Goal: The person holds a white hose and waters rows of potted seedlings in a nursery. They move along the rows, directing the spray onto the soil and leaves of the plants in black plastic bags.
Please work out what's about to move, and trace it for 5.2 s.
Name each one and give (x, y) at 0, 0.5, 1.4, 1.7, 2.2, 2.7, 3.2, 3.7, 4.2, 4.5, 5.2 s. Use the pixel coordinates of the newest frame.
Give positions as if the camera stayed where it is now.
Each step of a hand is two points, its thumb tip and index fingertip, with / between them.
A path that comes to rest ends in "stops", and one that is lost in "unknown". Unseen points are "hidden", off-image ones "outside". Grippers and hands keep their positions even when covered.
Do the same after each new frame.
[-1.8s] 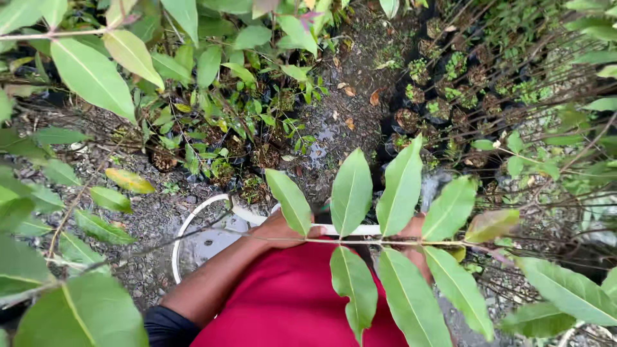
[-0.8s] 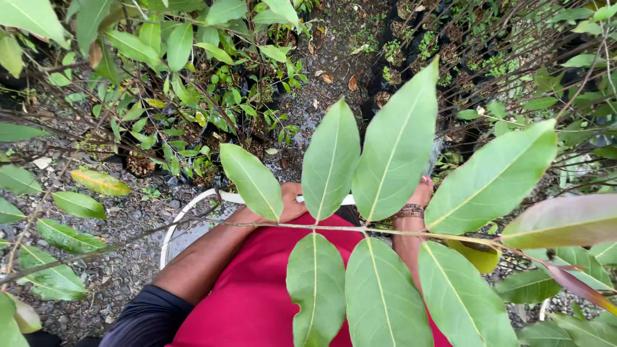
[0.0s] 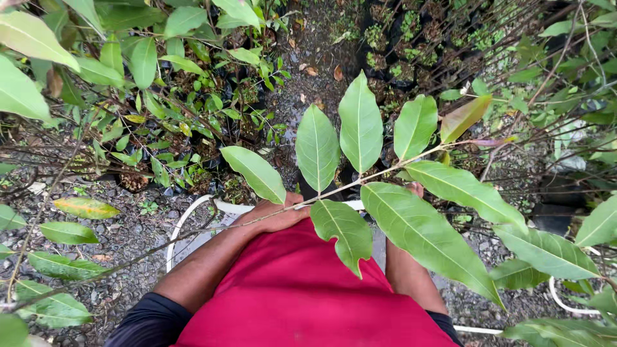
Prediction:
white garden hose: (239, 208) (319, 203) (245, 232) (259, 256) (366, 343) outside (334, 343) (324, 326) (323, 312) (334, 328) outside
left hand: (312, 213)/(301, 213) (313, 209)/(300, 208) (317, 244)/(316, 234) (331, 274)/(323, 267) outside outside outside outside/(300, 343) (316, 342)/(299, 331) outside/(312, 345) outside
right hand: (420, 186)/(404, 176) (414, 174)/(403, 171) (412, 193)/(404, 193) (424, 219)/(413, 219) (430, 271)/(428, 269) (423, 293)/(424, 289) (414, 281)/(415, 277) (409, 271)/(411, 268) (413, 261)/(414, 260) (420, 281)/(421, 278) (438, 294)/(439, 288)

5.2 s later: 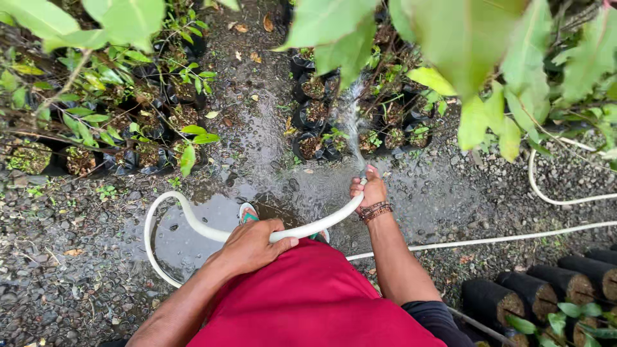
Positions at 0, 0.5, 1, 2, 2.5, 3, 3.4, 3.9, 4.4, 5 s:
white garden hose: (301, 231) (385, 258) (442, 261) (559, 195) outside outside outside outside outside outside
left hand: (295, 243)/(280, 243) (404, 271)/(386, 265) (479, 278)/(458, 271) (606, 201)/(579, 200) outside outside outside outside (608, 217)/(601, 220) outside
right hand: (369, 169)/(369, 163) (437, 203)/(435, 197) (485, 212)/(483, 206) (560, 145)/(553, 144) (612, 128)/(607, 122) (594, 123)/(587, 120) (595, 117)/(588, 115) (602, 119)/(593, 117) (615, 124)/(604, 120) outside

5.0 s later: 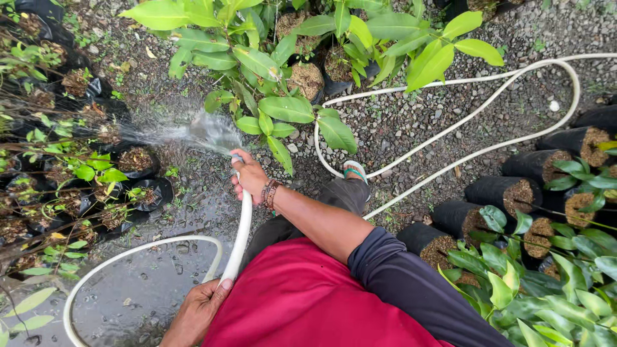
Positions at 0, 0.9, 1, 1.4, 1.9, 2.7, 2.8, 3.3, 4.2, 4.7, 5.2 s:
white garden hose: (237, 254) (234, 277) (233, 277) (233, 270) (222, 250) (193, 237) (188, 239) (177, 240) (157, 194) (136, 158) (132, 135)
left hand: (229, 283)/(237, 295) (228, 298)/(243, 299) (228, 298)/(242, 299) (225, 292)/(239, 294) (210, 273)/(224, 280) (192, 252)/(212, 258) (186, 256)/(206, 260) (160, 265)/(181, 270) (120, 212)/(141, 224) (99, 162)/(123, 181) (102, 139)/(127, 157)
right hand: (234, 161)/(230, 154) (213, 181)/(209, 176) (208, 182)/(203, 177) (190, 183)/(183, 178) (164, 193)/(156, 193) (101, 206)/(91, 212) (97, 208)/(89, 214) (100, 185)/(92, 187) (102, 121)/(94, 122) (80, 79)/(73, 80) (71, 56)/(63, 55)

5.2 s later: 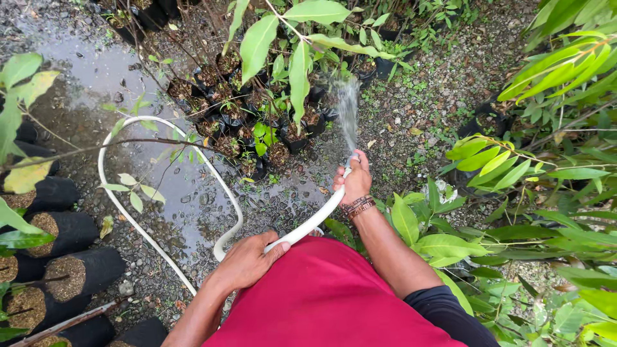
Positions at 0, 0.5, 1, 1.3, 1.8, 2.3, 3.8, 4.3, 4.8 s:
left hand: (287, 244)/(278, 249) (289, 245)/(280, 249) (280, 250)/(272, 253) (275, 252)/(269, 256) (275, 249)/(268, 252) (276, 249)/(268, 255) (278, 253)/(269, 257) stops
right hand: (355, 159)/(354, 152) (363, 157)/(362, 150) (356, 157)/(355, 148) (352, 157)/(351, 147) (356, 156)/(358, 145) (360, 159)/(361, 149) (363, 156)/(365, 145) (358, 155)/(359, 142) (354, 153)/(354, 141)

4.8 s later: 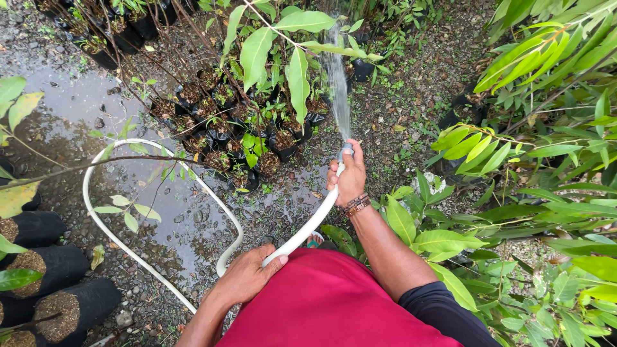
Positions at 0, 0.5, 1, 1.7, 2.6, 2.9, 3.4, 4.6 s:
white garden hose: (296, 241) (296, 241) (293, 243) (286, 244) (284, 242) (284, 240) (282, 239) (281, 235)
right hand: (347, 152)/(346, 140) (344, 152)/(342, 141) (335, 152)/(332, 141) (320, 150)/(316, 140) (323, 142)/(319, 132) (321, 141)/(319, 129) (312, 137)/(306, 126) (321, 134)/(319, 122)

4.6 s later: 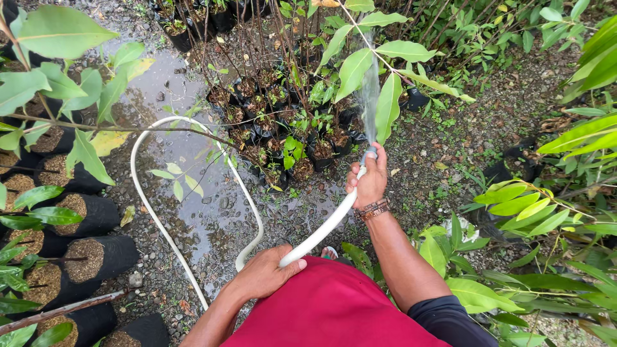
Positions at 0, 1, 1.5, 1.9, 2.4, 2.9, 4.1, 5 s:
white garden hose: (311, 242) (313, 236) (317, 237) (319, 240) (315, 248) (310, 258) (298, 259) (301, 252)
left hand: (304, 264)/(295, 264) (306, 258)/(295, 259) (308, 259)/(295, 259) (310, 262)/(297, 260) (305, 263)/(294, 265) (301, 275)/(291, 278) (289, 279)/(281, 282) (292, 271)/(283, 275)
right hand: (371, 155)/(373, 143) (374, 153)/(375, 143) (378, 163)/(380, 154) (376, 174)/(379, 166) (363, 178)/(363, 171) (358, 188)/(356, 181) (332, 167)/(328, 158) (345, 167)/(343, 158)

